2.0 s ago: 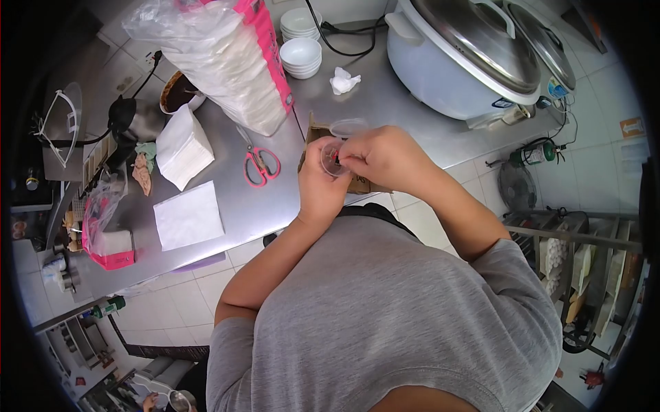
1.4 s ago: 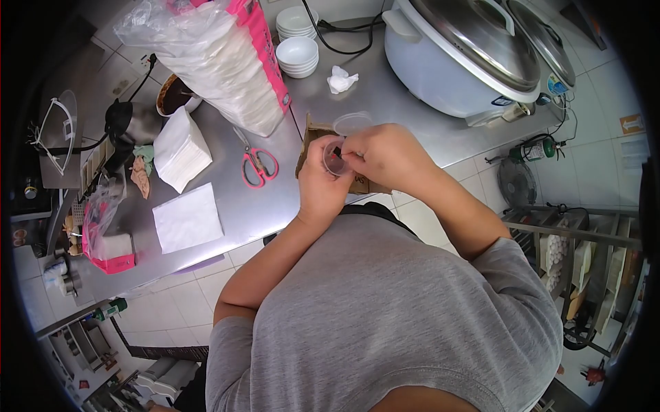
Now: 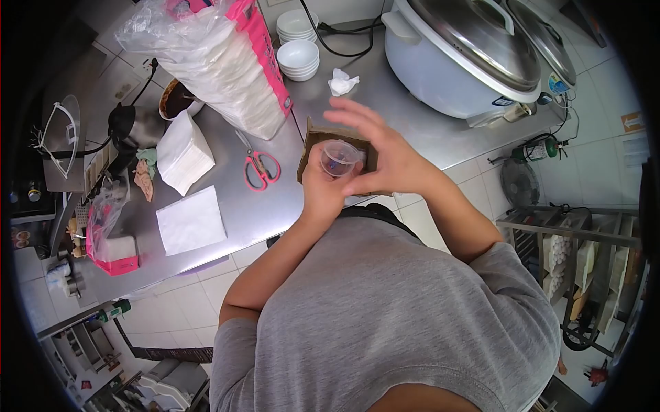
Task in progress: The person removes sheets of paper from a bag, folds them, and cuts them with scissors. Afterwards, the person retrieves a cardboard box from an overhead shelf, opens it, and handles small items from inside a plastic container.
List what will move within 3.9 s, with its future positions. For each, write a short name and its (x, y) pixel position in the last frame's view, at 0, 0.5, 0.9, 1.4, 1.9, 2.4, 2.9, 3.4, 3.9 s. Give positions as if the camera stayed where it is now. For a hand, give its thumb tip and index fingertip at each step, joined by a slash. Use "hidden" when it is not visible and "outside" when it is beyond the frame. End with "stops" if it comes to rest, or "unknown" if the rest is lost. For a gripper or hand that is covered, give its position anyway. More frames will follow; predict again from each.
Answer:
clear lidded plastic cup of small colorful items: (339, 159) (341, 164) (338, 165) (321, 159) (350, 168) (485, 221) (360, 167) (369, 151) (360, 157)
left hand: (358, 166)/(342, 147) (362, 171)/(346, 149) (349, 168)/(352, 152) (329, 147)/(326, 141) (346, 154)/(351, 147) (331, 198)/(336, 177) (346, 197)/(346, 178) (347, 173)/(347, 147) (349, 168)/(345, 162)
right hand: (342, 157)/(335, 123) (356, 139)/(351, 128) (350, 187)/(339, 166) (384, 144)/(386, 120) (353, 184)/(345, 142) (484, 232)/(459, 222) (364, 177)/(355, 150) (366, 168)/(363, 135) (359, 172)/(353, 140)

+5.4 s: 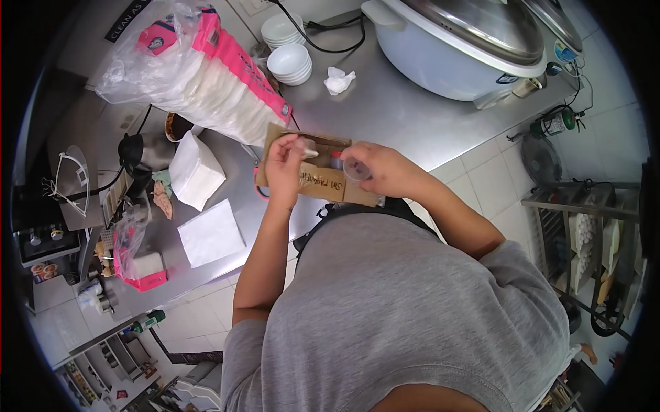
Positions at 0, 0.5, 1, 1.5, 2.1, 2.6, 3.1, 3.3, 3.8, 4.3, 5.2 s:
clear lidded plastic cup of small colorful items: (357, 168) (355, 171) (352, 168) (315, 179) (237, 213) (357, 315) outside outside hidden hidden outside
left hand: (299, 145)/(297, 136) (278, 147)/(301, 130) (321, 167)/(294, 137) (284, 158)/(318, 158) (218, 202)/(243, 198) (369, 289)/(372, 309) outside outside outside outside outside
right hand: (362, 185)/(347, 159) (363, 185)/(346, 161) (360, 186)/(342, 160) (319, 195)/(304, 169) (250, 251)/(243, 239) (333, 331)/(343, 326) outside outside outside outside outside

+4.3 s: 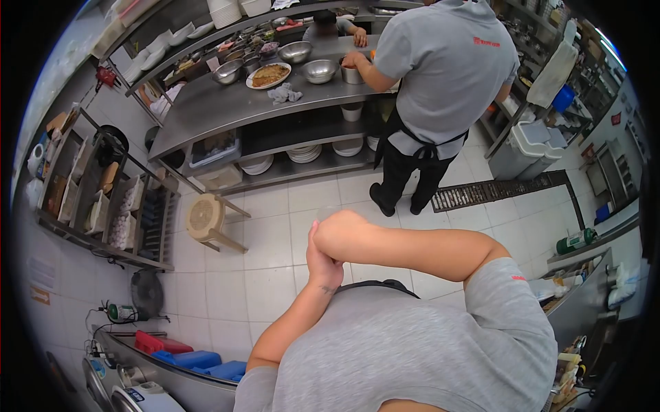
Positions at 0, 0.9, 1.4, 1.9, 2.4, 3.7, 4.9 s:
clear lidded plastic cup of small colorful items: hidden (321, 223) (323, 226) (328, 234) (332, 236) (339, 240) hidden
left hand: (313, 222)/(330, 229) (305, 206)/(327, 209) (304, 207)/(330, 219) (310, 214)/(332, 221) (314, 215)/(335, 222) (326, 221)/(349, 231) (322, 220)/(345, 227)
right hand: (342, 249)/(344, 250) (327, 228)/(328, 226) (330, 212)/(325, 206) (345, 208)/(332, 205) (345, 212)/(336, 208) (349, 245)/(353, 243) (341, 253)/(334, 242)

